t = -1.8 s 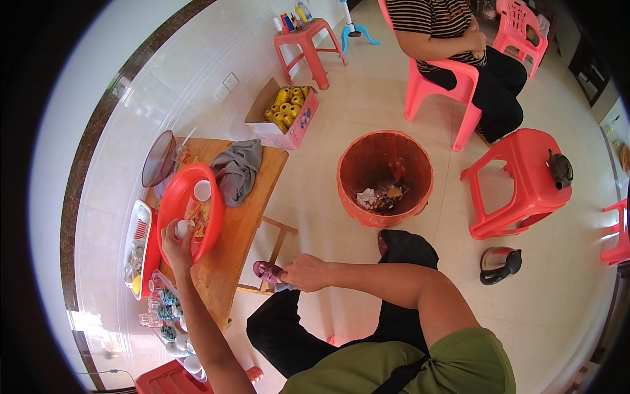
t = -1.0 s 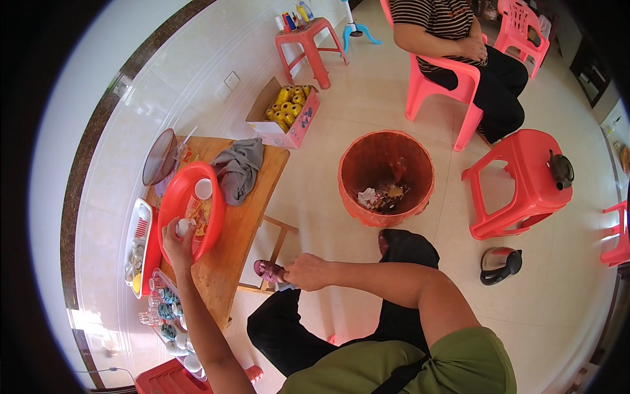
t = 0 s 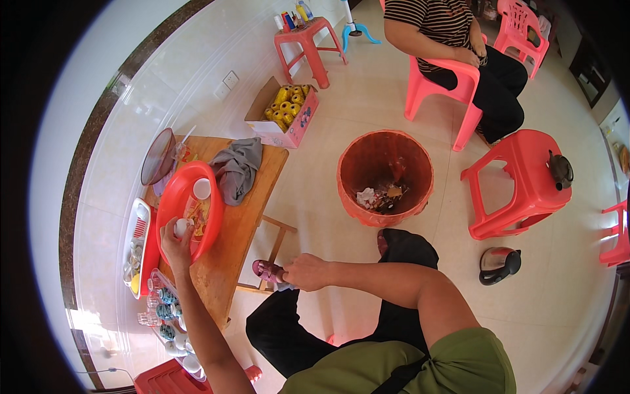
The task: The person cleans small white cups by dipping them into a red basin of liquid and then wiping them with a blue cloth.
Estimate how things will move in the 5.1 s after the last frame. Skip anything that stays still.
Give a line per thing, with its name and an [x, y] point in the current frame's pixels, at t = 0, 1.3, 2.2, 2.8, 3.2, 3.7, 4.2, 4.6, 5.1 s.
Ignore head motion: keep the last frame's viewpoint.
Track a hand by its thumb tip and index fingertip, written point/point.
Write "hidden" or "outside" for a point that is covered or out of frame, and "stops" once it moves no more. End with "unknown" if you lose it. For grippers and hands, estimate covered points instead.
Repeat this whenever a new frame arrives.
small white cup with floral print: [182, 228] [183, 227] [182, 227] [179, 229] [161, 220] [159, 193] [162, 191] [165, 214] [229, 253]
small blue-grey cloth: [285, 287] [286, 287] [285, 287] [286, 288] [289, 285] [293, 281] [292, 278] [294, 276] [263, 238]
left hand: [190, 227]/[176, 218] [190, 227]/[177, 219] [190, 227]/[176, 218] [187, 229]/[174, 222] [162, 212]/[158, 206] [165, 196]/[156, 183] [168, 196]/[162, 178] [170, 215]/[165, 199] [211, 267]/[222, 243]
right hand: [298, 285]/[293, 278] [299, 288]/[292, 279] [299, 288]/[293, 279] [299, 286]/[294, 279] [303, 282]/[298, 277] [306, 281]/[303, 275] [304, 275]/[302, 270] [304, 275]/[301, 266] [264, 246]/[261, 228]

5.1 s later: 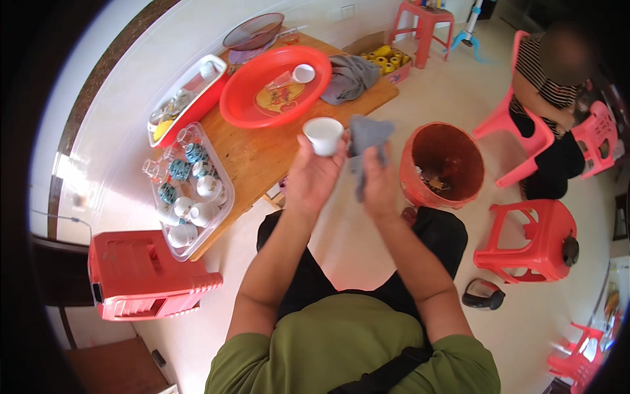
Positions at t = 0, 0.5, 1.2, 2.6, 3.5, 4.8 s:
small white cup with floral print: [323, 135] [337, 180] [343, 222] [336, 232] [368, 258] [344, 250]
small blue-grey cloth: [367, 141] [362, 166] [365, 206] [351, 254] [373, 269] [343, 229]
left hand: [296, 137]/[319, 123] [322, 189]/[330, 163] [326, 213]/[343, 208] [340, 228]/[338, 225] [363, 238]/[369, 247] [336, 219]/[352, 234]
right hand: [367, 147]/[368, 132] [369, 157]/[347, 159] [358, 213]/[369, 208] [340, 243]/[340, 247] [359, 267]/[360, 256] [351, 242]/[356, 237]

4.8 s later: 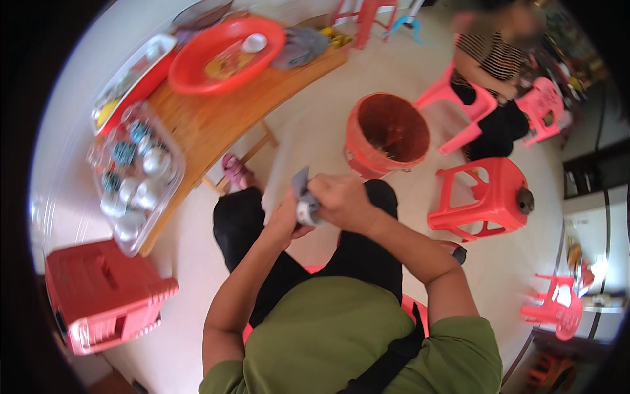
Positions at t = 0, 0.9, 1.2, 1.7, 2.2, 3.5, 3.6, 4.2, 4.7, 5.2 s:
small white cup with floral print: [306, 212] [310, 220] [322, 213] [322, 204] [304, 199] [315, 196] [321, 191] [324, 203] [326, 211] [327, 194]
small blue-grey cloth: [303, 187] [309, 195] [325, 189] [328, 183] [327, 209] [335, 209] [346, 194] [320, 189] [344, 203] [361, 166]
left hand: [294, 179]/[312, 196] [300, 190]/[308, 211] [317, 204]/[309, 202] [307, 181]/[319, 206] [304, 194]/[306, 184] [298, 174]/[324, 181] [299, 173]/[323, 178] [341, 207]/[324, 178] [318, 193]/[321, 187] [317, 195]/[324, 192]
right hand: [313, 201]/[319, 192] [318, 208]/[324, 200] [312, 207]/[323, 198] [320, 200]/[328, 188] [313, 233]/[309, 204] [322, 214]/[319, 196] [332, 207]/[330, 187] [330, 203]/[324, 191] [335, 213]/[330, 197] [357, 172]/[356, 159]

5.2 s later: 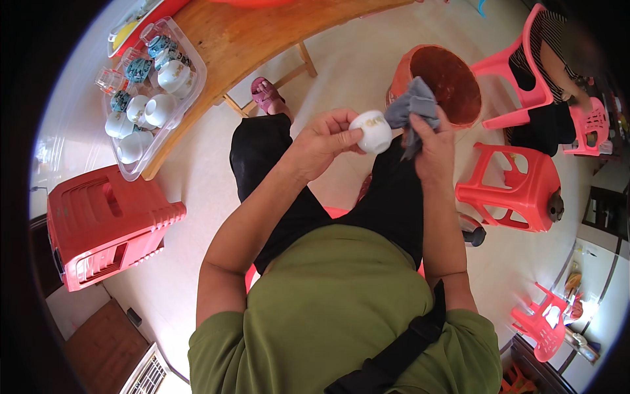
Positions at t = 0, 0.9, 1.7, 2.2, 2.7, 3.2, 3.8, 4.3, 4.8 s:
small white cup with floral print: [371, 132] hidden [376, 135] [375, 130] [375, 136] [376, 143] [358, 113] [352, 112] [358, 121]
small blue-grey cloth: [415, 110] [353, 113] [384, 130] [385, 134] [384, 142] [381, 155] [394, 130] [372, 113] [348, 114]
left hand: [360, 130]/[368, 129] [355, 130]/[357, 125] [368, 151]/[372, 140] [368, 147]/[376, 139] [369, 153]/[374, 143] [362, 157]/[373, 150] [335, 111]/[355, 104] [341, 116]/[358, 107] [341, 114]/[354, 108]
right hand: [410, 115]/[410, 102] [362, 125]/[371, 97] [383, 106]/[358, 112] [383, 106]/[368, 118] [379, 117]/[362, 118] [387, 118]/[367, 128] [406, 122]/[382, 106] [380, 115]/[379, 96] [355, 125]/[360, 96]

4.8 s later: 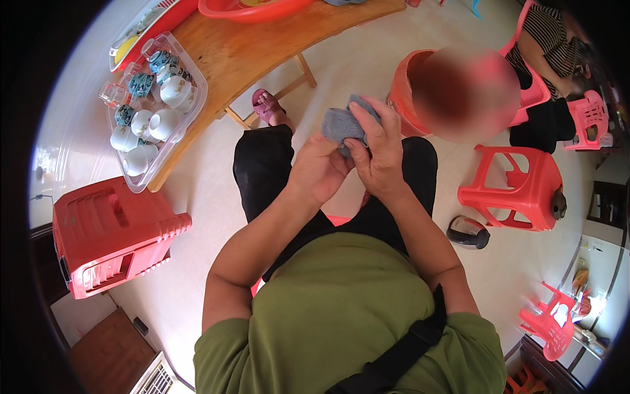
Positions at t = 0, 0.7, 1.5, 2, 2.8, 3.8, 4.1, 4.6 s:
small white cup with floral print: [356, 130] [364, 140] [359, 137] [359, 140] [358, 144] [327, 121] [336, 128] [342, 148]
small blue-grey cloth: [345, 124] [370, 144] [368, 146] [366, 155] [369, 169] [378, 124] [361, 121] [352, 172]
left hand: [340, 124]/[352, 118] [366, 155]/[368, 144] [354, 141]/[366, 136] [356, 161]/[364, 154] [367, 158]/[357, 122] [307, 106]/[328, 113] [324, 113]/[337, 122] [333, 121]/[347, 142]
right hand: [353, 134]/[356, 106] [374, 118]/[365, 127] [383, 118]/[361, 131] [367, 123]/[355, 130] [369, 129]/[358, 139] [379, 120]/[382, 113] [361, 121]/[363, 108] [349, 160]/[343, 144]

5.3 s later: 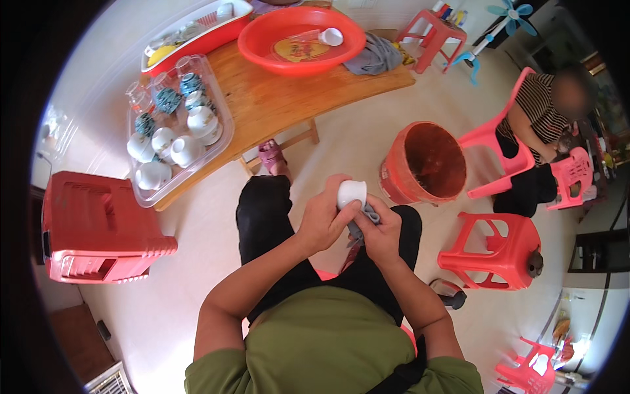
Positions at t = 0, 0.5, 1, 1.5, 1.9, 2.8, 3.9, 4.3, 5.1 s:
small white cup with floral print: [351, 195] [359, 209] [370, 221] [368, 219] [369, 198] [365, 200] [194, 86] [197, 94] hidden
small blue-grey cloth: [362, 221] [377, 196] [376, 199] [373, 196] [386, 203] [377, 211] [348, 221] stops
left hand: [351, 193]/[352, 190] [351, 179]/[360, 206] [372, 209]/[361, 210] [371, 198]/[368, 205] [367, 195]/[353, 175] [370, 203]/[359, 190] [203, 85]/[196, 78] [203, 74]/[192, 89] [215, 56]/[207, 57]
right hand: [349, 216]/[355, 197] [383, 223]/[388, 177] [370, 208]/[375, 195] [364, 205]/[374, 189] [383, 201]/[376, 196] [365, 219]/[361, 212] [347, 225]/[348, 224] [345, 227]/[346, 225] [342, 227]/[343, 225]

